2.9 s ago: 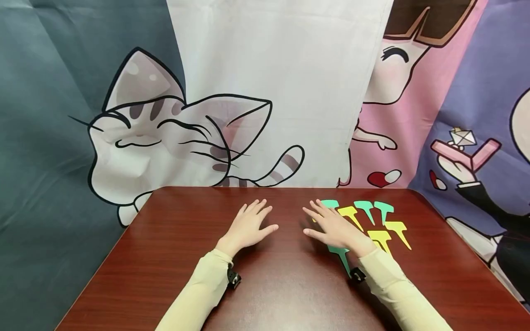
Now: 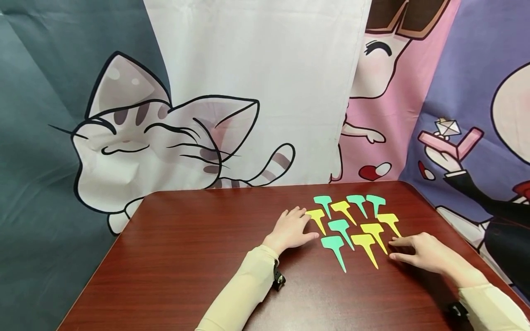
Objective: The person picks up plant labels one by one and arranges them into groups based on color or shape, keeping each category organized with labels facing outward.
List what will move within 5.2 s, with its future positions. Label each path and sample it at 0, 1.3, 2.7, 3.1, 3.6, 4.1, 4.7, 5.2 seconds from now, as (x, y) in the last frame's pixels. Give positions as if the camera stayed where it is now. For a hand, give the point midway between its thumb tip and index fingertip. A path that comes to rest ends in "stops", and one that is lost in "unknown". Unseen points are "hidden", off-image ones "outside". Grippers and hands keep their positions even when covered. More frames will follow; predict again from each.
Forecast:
right hand: (390, 253) (400, 262) stops

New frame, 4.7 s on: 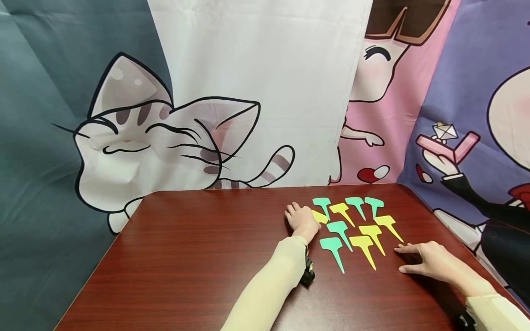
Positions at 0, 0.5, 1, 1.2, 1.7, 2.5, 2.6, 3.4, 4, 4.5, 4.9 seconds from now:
yellow T-shaped plant label: (318, 219) (318, 218) (318, 218) (315, 218) (311, 219) (297, 214) (296, 213) (275, 205) (265, 205) (253, 204) (245, 204)
left hand: (313, 221) (313, 223) (315, 227) (314, 227) (307, 227) (293, 222) (291, 222) (269, 214) (258, 214) (247, 214) (238, 214)

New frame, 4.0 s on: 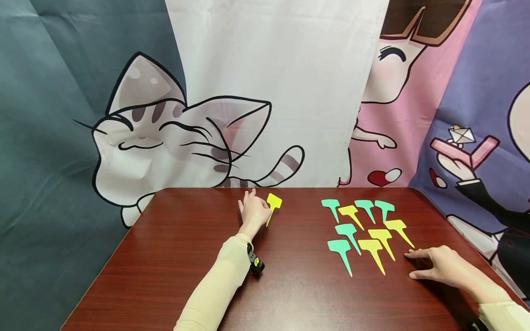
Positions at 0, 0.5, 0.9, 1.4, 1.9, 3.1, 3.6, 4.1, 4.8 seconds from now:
yellow T-shaped plant label: (273, 204) (262, 203) (254, 203) (243, 205) (231, 206) (210, 208) (204, 210) stops
left hand: (266, 213) (255, 213) (247, 213) (235, 215) (223, 216) (202, 217) (195, 219) (195, 218) (199, 214)

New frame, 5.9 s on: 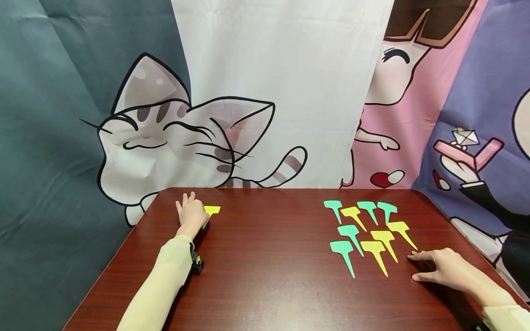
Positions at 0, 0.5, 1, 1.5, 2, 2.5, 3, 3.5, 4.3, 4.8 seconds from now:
right hand: (411, 273) (411, 272) (411, 273) (411, 273) (411, 273) (411, 272) (411, 271) (401, 260) (385, 258) (380, 260)

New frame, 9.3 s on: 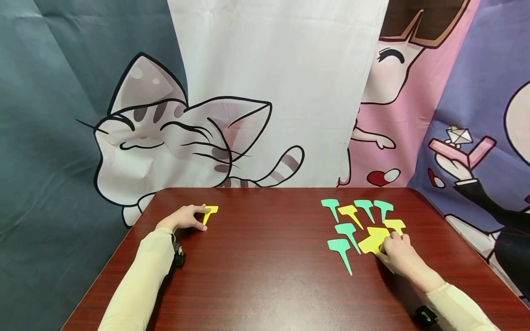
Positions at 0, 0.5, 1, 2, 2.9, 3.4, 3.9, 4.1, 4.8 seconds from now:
yellow T-shaped plant label: (373, 248) (373, 248) (374, 248) (374, 248) (372, 249) (367, 245) (351, 238) (347, 236) (324, 229)
right hand: (381, 257) (381, 256) (382, 256) (379, 259) (379, 261) (372, 255) (356, 248) (352, 246) (329, 238)

